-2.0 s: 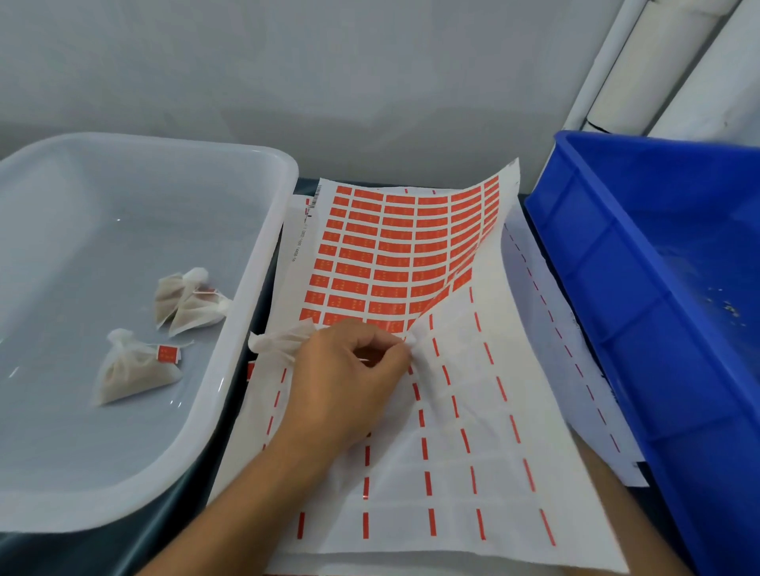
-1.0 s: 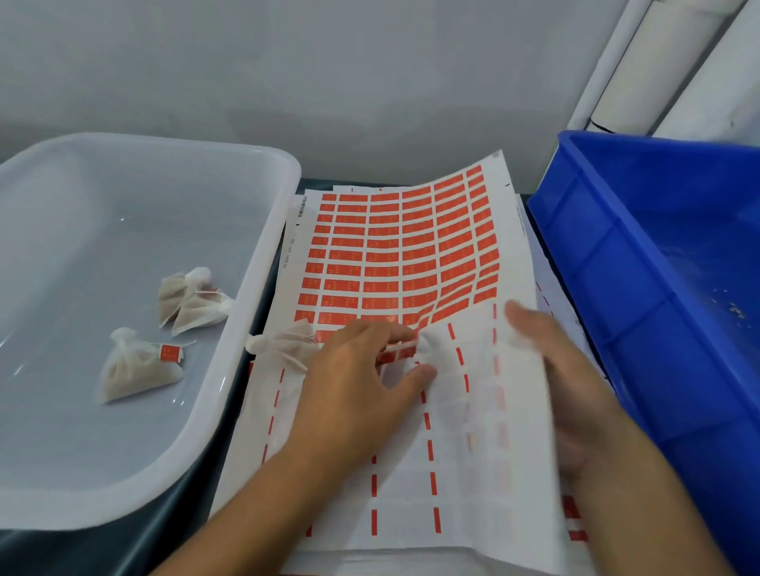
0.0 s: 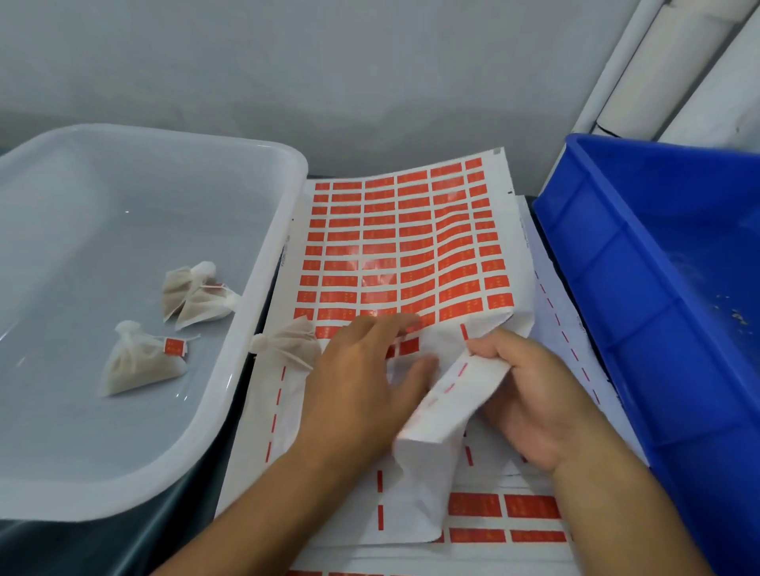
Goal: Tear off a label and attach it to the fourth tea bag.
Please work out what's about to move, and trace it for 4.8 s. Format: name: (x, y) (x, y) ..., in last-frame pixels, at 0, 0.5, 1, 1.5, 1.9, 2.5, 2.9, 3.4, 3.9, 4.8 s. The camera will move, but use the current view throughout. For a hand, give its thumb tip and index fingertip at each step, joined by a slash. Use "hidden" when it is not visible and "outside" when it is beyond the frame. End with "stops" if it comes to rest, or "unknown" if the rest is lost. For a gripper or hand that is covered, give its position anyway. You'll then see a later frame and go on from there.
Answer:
sheet of red labels: (380, 314) (379, 316) (387, 319) (391, 322) (390, 321) (395, 321) (394, 322) (394, 324) (394, 324) (397, 318)
small red label: (399, 348) (401, 350) (404, 351) (395, 360) (397, 356) (404, 362) (406, 362) (408, 362) (397, 363) hidden
left hand: (448, 357)/(416, 310) (456, 388)/(429, 328) (441, 370)/(423, 334) (426, 354)/(422, 363) (437, 359)/(425, 343) (444, 361)/(431, 350) (428, 352)/(421, 360) (444, 365)/(429, 359) (435, 350)/(415, 365) (447, 361)/(426, 355)
right hand: (467, 337)/(460, 309) (456, 337)/(455, 304) (446, 351)/(455, 316) (442, 350)/(450, 313) (444, 346)/(458, 311) (443, 345)/(454, 314) (444, 345)/(454, 317) (447, 343)/(460, 309) (444, 346)/(463, 310) (448, 341)/(469, 309)

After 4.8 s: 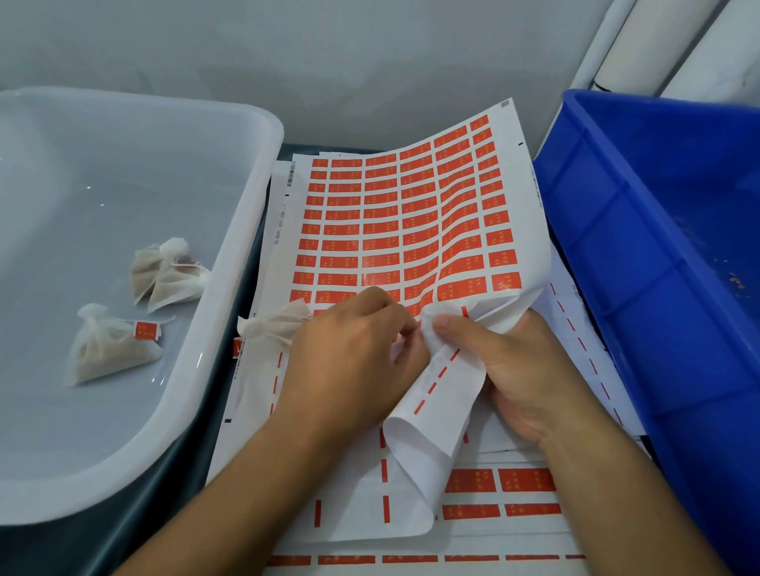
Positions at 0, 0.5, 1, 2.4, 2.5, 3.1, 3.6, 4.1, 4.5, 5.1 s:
small red label: hidden hidden (381, 338) hidden hidden hidden (406, 282) (418, 292) (420, 287) (431, 283)
white tea bag: (278, 323) (278, 323) (278, 323) (278, 323) (278, 323) (278, 323) (278, 323) (295, 306) (311, 291) (331, 295)
left hand: (437, 335)/(416, 330) (439, 327)/(413, 331) (422, 331)/(406, 329) (407, 321)/(394, 329) (399, 314)/(388, 323) (378, 297)/(370, 308) (408, 305)/(402, 297) (362, 323)/(315, 255) (382, 325)/(355, 327) (364, 294)/(335, 255)
right hand: (438, 315)/(460, 279) (437, 315)/(456, 276) (436, 319)/(451, 278) (454, 315)/(458, 277) (467, 308)/(465, 274) (518, 353)/(534, 293) (417, 281)/(416, 275) (421, 291)/(420, 286) (422, 293)/(424, 284) (434, 288)/(444, 268)

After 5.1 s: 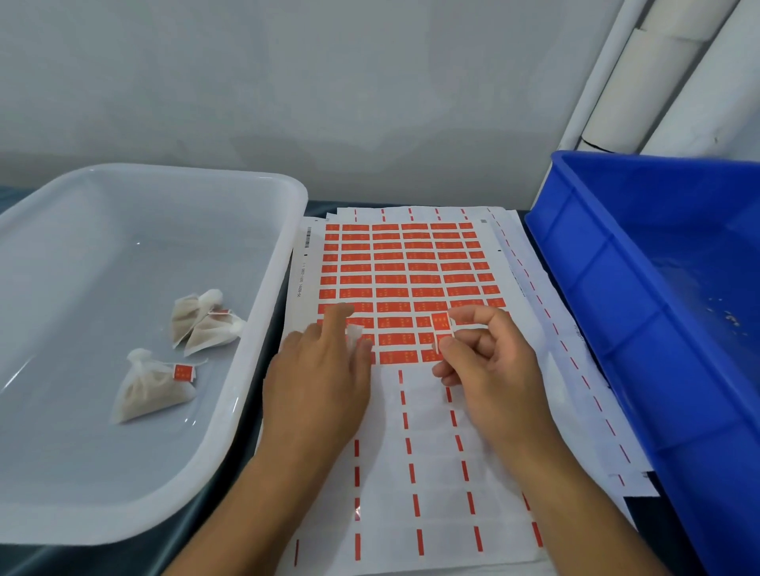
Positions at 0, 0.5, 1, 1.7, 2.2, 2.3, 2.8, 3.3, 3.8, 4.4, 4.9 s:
small red label: (442, 328) (446, 324) (447, 324) (461, 323) (460, 323) (459, 322) (458, 321) (462, 320) (451, 324) (453, 346) (425, 358)
white tea bag: (354, 340) (407, 369) (421, 389) (435, 397) (435, 397) (435, 397) (433, 387) (433, 392) (405, 380) (426, 407) (424, 415)
left hand: (382, 338)/(356, 304) (422, 354)/(427, 334) (413, 361)/(444, 347) (419, 354)/(424, 301) (448, 387)/(435, 392) (444, 383)/(436, 376) (461, 381)/(439, 324) (453, 379)/(446, 373) (430, 363)/(435, 323) (439, 360)/(464, 344) (428, 361)/(437, 316)
right hand: (444, 332)/(453, 314) (451, 329)/(458, 310) (454, 327)/(457, 311) (469, 319)/(471, 307) (467, 321)/(470, 308) (466, 320)/(467, 307) (474, 317)/(467, 308) (474, 317)/(473, 305) (467, 318)/(457, 305) (440, 358)/(464, 350) (438, 351)/(442, 328)

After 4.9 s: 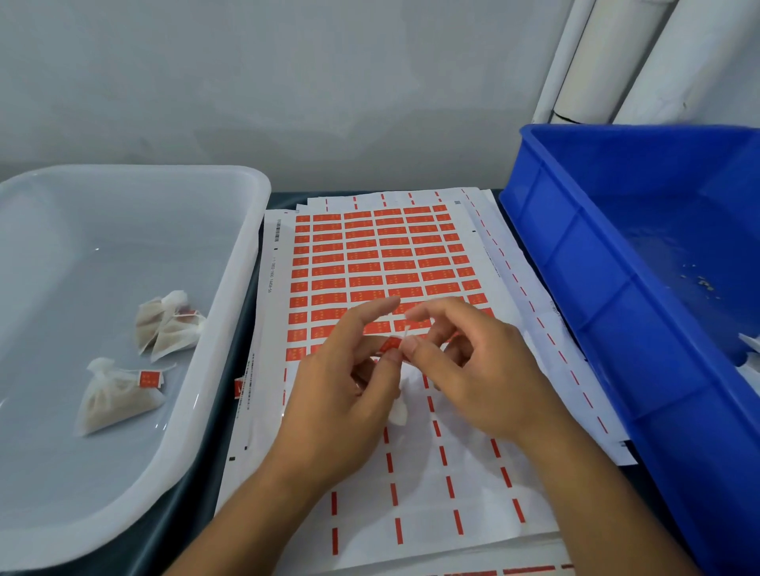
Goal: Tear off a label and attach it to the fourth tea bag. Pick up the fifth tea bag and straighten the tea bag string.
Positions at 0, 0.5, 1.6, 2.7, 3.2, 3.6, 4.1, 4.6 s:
small red label: (393, 346) (408, 325) (405, 321) (204, 150) (185, 294) (174, 372) stops
white tea bag: (393, 404) (377, 380) (354, 370) (215, 272) (168, 400) (176, 401) stops
left hand: (398, 348)/(402, 301) (416, 351)/(404, 305) (392, 328)/(403, 322) (388, 330)/(357, 305) unknown
right hand: (405, 337)/(410, 313) (417, 316)/(421, 312) (404, 325)/(400, 303) (193, 165)/(191, 170) (130, 323)/(133, 333) (236, 227)/(223, 191) (640, 211)/(637, 213) (708, 368)/(717, 369)

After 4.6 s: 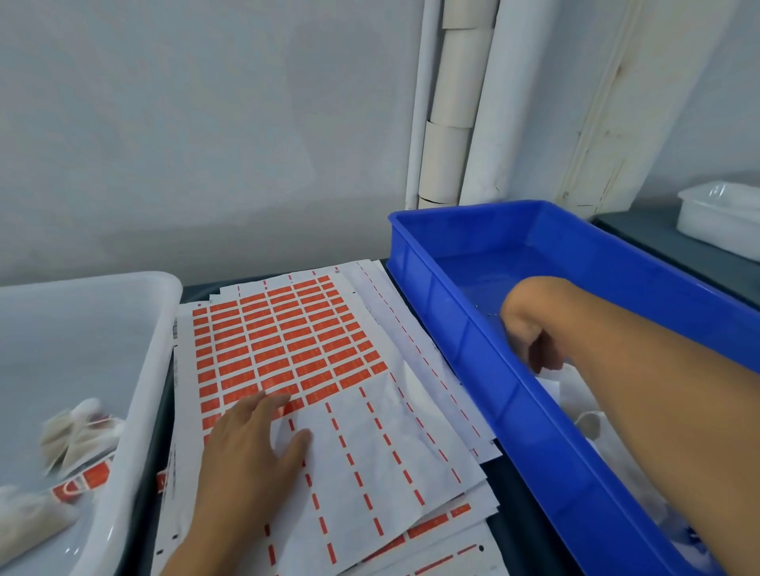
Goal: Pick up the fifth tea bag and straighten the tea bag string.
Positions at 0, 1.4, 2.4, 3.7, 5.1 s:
white tea bag: hidden (299, 410) (271, 406) (279, 400) (267, 391)
left hand: (313, 423)/(282, 389) (301, 393)/(274, 353) (301, 407)/(268, 367) (277, 386)/(304, 378) (295, 405)/(283, 425)
right hand: (530, 372)/(540, 372) (275, 369)/(270, 368) (306, 359)/(301, 374) (273, 392)/(270, 404) (288, 388)/(292, 397)

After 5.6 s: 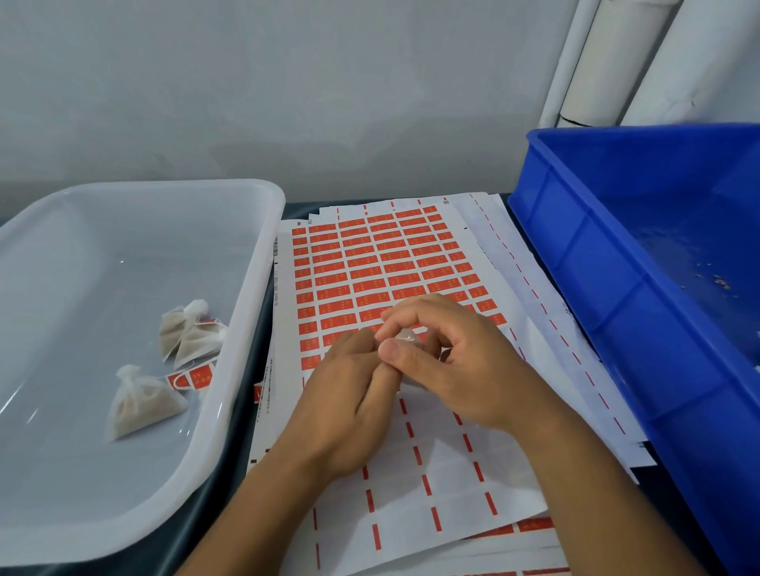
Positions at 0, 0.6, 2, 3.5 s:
white tea bag: (410, 353) (398, 372) (408, 337) (418, 366)
left hand: (393, 346)/(425, 368) (368, 332)/(399, 362) (404, 335)/(420, 338) (397, 324)/(408, 340)
right hand: (386, 341)/(379, 334) (388, 354)/(390, 343) (405, 328)/(404, 327) (413, 316)/(420, 346)

